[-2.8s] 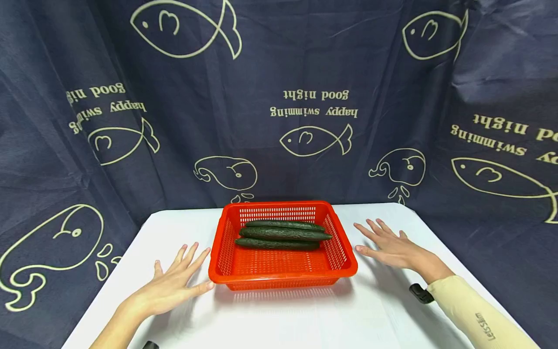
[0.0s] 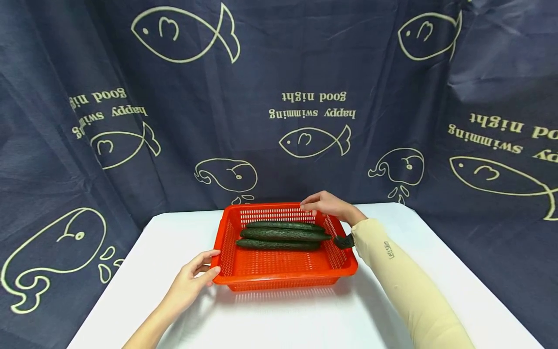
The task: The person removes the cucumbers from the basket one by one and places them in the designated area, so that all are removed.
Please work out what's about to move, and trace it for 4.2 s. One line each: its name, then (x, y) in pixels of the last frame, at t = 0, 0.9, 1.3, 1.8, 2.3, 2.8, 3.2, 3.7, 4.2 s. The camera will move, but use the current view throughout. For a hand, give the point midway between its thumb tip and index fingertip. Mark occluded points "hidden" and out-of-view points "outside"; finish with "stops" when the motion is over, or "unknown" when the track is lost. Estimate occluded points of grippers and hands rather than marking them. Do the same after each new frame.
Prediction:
dark green cucumber: (285, 226) (285, 226) (285, 226) (285, 227) (286, 227) (286, 226) (288, 225) (292, 213) (298, 202)
right hand: (302, 208) (292, 221) (291, 225) (293, 228) (293, 229) (294, 229) (299, 226) (300, 216) (310, 205)

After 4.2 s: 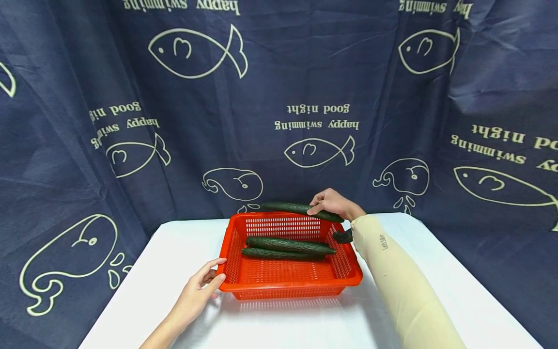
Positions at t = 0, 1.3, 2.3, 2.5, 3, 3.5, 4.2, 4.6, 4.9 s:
dark green cucumber: (303, 209) (338, 201) (370, 213) (379, 217) (389, 223) (397, 232) (402, 239) stops
right hand: (314, 213) (345, 206) (374, 217) (380, 220) (391, 228) (398, 236) (406, 245) stops

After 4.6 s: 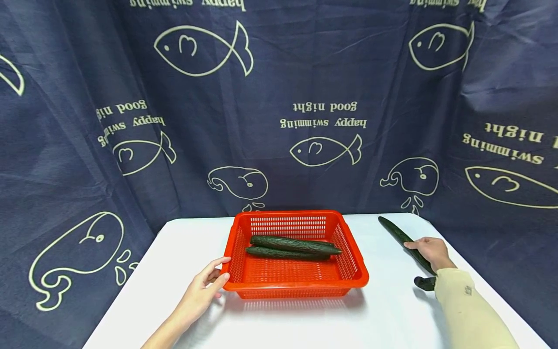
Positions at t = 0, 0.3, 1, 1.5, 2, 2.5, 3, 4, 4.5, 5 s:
right hand: (412, 248) (413, 248) (411, 247) (410, 248) (408, 240) (395, 224) (372, 211) (335, 212) (316, 217) (300, 227)

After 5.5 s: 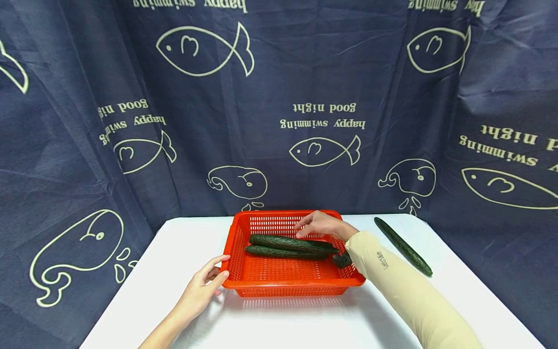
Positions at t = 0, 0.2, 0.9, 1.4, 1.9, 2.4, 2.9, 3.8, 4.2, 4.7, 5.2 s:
dark green cucumber: (294, 244) (294, 244) (294, 245) (290, 243) (289, 242) (289, 242) (289, 241) (293, 230) (296, 221) (300, 213) (307, 207)
right hand: (296, 234) (296, 239) (303, 245) (297, 246) (295, 247) (296, 247) (296, 245) (306, 232) (309, 223) (314, 216) (313, 215)

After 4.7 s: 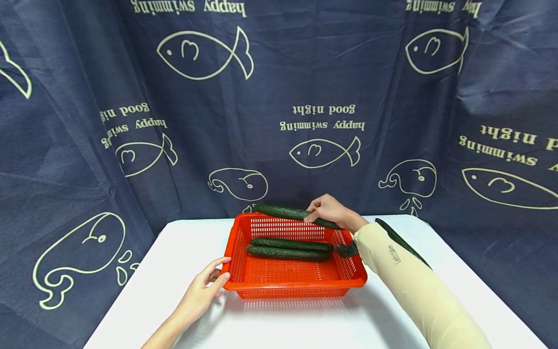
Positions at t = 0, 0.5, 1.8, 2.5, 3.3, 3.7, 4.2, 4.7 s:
dark green cucumber: (300, 214) (308, 209) (344, 201) (361, 209) (379, 225) (385, 234) (392, 243) (392, 247)
right hand: (314, 217) (314, 216) (348, 208) (365, 216) (383, 232) (390, 242) (398, 248) (398, 252)

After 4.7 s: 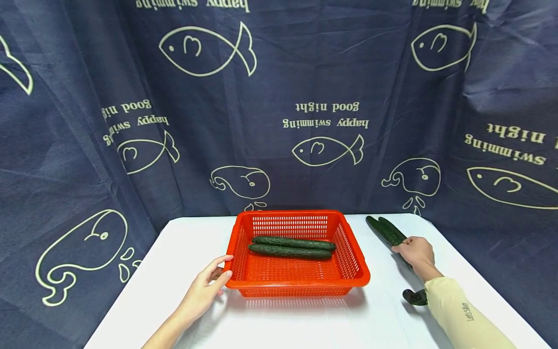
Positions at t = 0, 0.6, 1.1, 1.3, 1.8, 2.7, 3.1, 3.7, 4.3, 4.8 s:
right hand: (401, 251) (410, 254) (412, 249) (410, 249) (400, 238) (368, 222) (356, 217) (336, 212) (317, 217) (308, 225)

